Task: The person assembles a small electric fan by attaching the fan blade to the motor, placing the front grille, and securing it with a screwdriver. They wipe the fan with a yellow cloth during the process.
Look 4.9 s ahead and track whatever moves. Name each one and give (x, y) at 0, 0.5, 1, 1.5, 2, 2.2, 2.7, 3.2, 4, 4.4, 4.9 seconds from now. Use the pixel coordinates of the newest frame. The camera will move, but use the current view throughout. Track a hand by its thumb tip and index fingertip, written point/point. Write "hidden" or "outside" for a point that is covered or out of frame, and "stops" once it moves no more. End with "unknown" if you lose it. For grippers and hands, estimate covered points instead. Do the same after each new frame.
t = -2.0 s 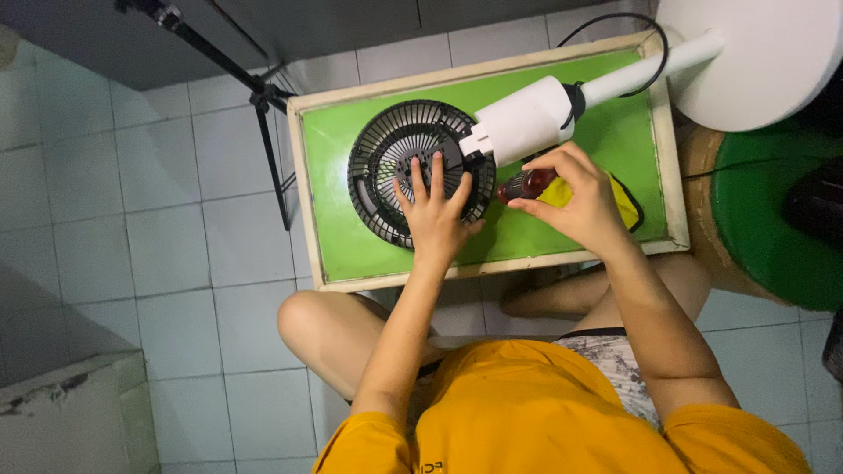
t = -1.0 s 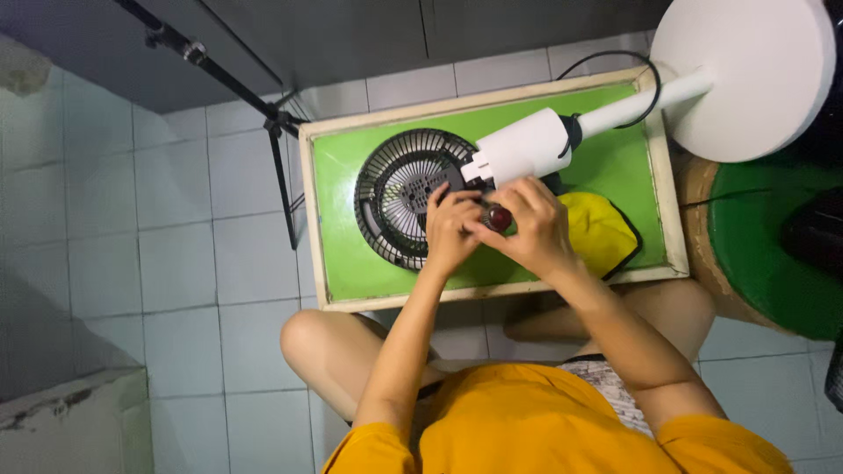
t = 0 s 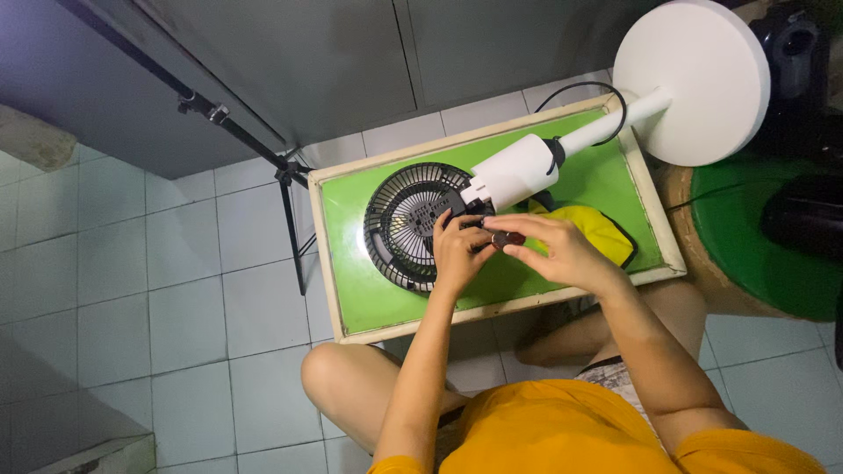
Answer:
right hand: (507, 252)/(493, 221) (483, 230)/(507, 223) (497, 248)/(503, 224) (498, 254)/(487, 219) (489, 240)/(505, 221) (501, 258)/(487, 224) (489, 247)/(508, 224) (483, 246)/(498, 224) (492, 240)/(522, 232) (502, 257)/(492, 220) (483, 242)/(491, 222)

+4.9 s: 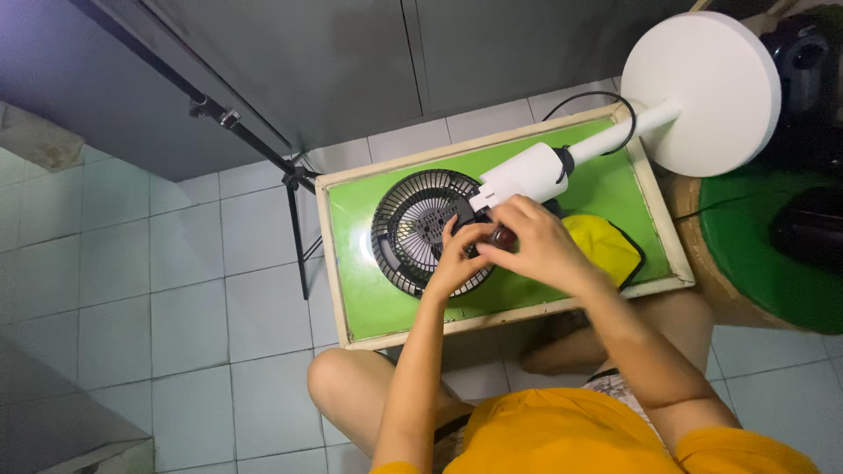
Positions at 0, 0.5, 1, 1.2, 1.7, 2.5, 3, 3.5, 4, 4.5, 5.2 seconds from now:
red-handled screwdriver: (501, 237) (513, 250) (507, 242) (505, 243) (509, 243) (502, 242) (505, 244) (504, 242) (501, 242) (504, 243) (508, 244)
right hand: (490, 246)/(499, 226) (498, 250)/(523, 240) (508, 259)/(503, 230) (489, 241)/(514, 232) (508, 262)/(495, 227) (503, 260)/(494, 220) (490, 248)/(513, 231) (503, 259)/(498, 227) (498, 259)/(488, 225) (499, 261)/(491, 224) (506, 257)/(496, 221)

